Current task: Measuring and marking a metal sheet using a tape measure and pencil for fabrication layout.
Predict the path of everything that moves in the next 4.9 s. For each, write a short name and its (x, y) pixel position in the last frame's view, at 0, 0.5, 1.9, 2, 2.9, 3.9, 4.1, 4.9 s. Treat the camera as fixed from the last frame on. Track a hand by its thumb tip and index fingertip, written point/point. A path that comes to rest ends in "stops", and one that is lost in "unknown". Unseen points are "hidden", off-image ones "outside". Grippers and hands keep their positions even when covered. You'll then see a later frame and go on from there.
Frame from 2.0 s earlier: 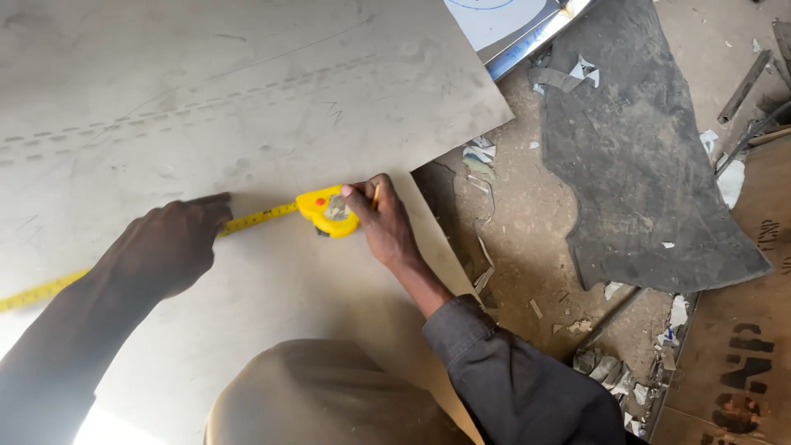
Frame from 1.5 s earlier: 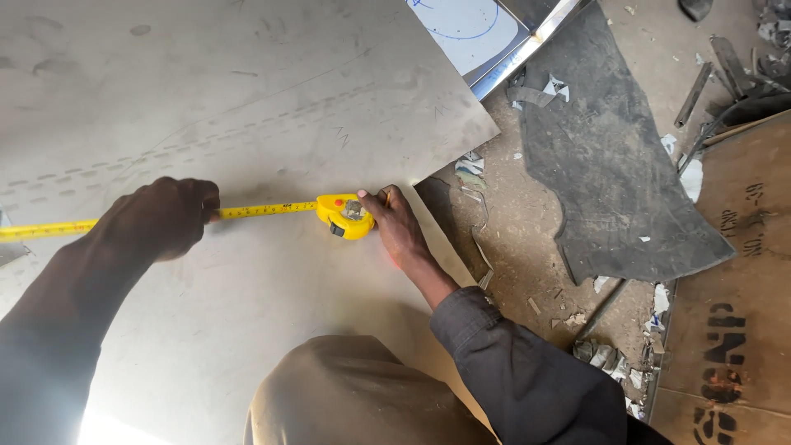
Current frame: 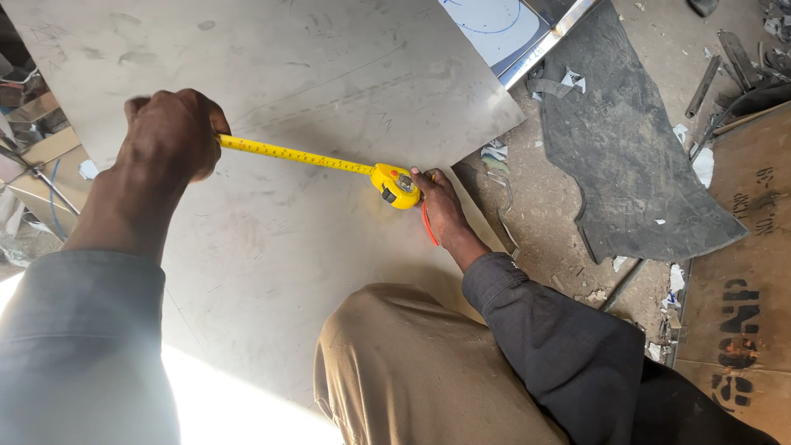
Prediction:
yellow tape measure: (395, 185) (394, 187) (392, 192) (391, 193) (207, 31) (178, 134) (142, 160) (23, 286)
left hand: (183, 145)/(224, 143) (202, 149)/(238, 155) (233, 147)/(232, 124) (235, 147)/(232, 123) outside (172, 109)/(119, 87) (128, 133)/(74, 113) outside
right hand: (414, 168)/(420, 181) (413, 170)/(423, 185) (406, 174)/(413, 180) (407, 174)/(414, 179) (247, 6)/(261, 32) (182, 86)/(192, 108) (123, 98)/(149, 136) outside/(13, 256)

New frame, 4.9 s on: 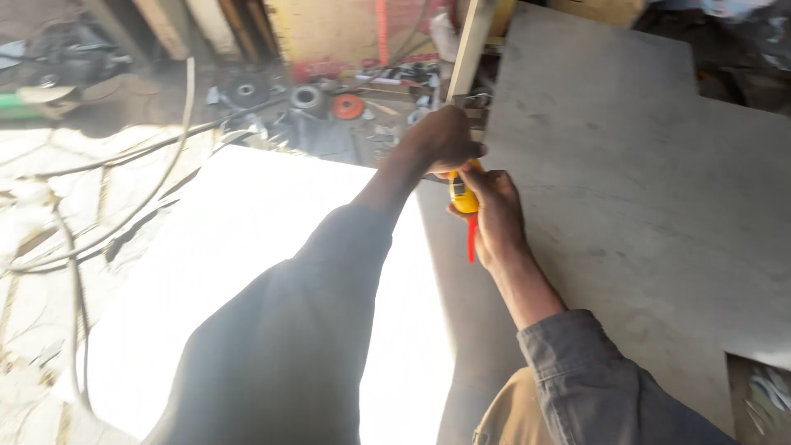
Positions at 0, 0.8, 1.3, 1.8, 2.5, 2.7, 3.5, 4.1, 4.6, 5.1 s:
yellow tape measure: (463, 189) (370, 211) (373, 236) outside hidden hidden hidden hidden hidden hidden
left hand: (480, 149)/(468, 146) (389, 179)/(383, 180) (378, 197)/(395, 195) unknown
right hand: (462, 164)/(476, 175) (364, 182)/(381, 187) (361, 205)/(364, 200) outside unknown

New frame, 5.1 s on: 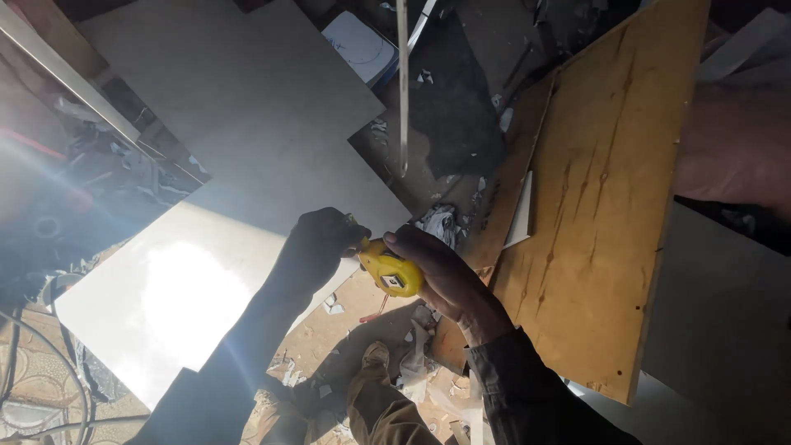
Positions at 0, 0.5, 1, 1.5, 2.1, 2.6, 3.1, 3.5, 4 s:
yellow tape measure: (392, 271) (781, 214) (759, 265) outside outside hidden outside hidden hidden
left hand: (357, 228)/(357, 228) (722, 154)/(687, 162) (648, 237)/(628, 245) (455, 341)/(440, 308) unknown
right hand: (392, 239)/(386, 242) outside/(785, 159) outside/(772, 200) unknown

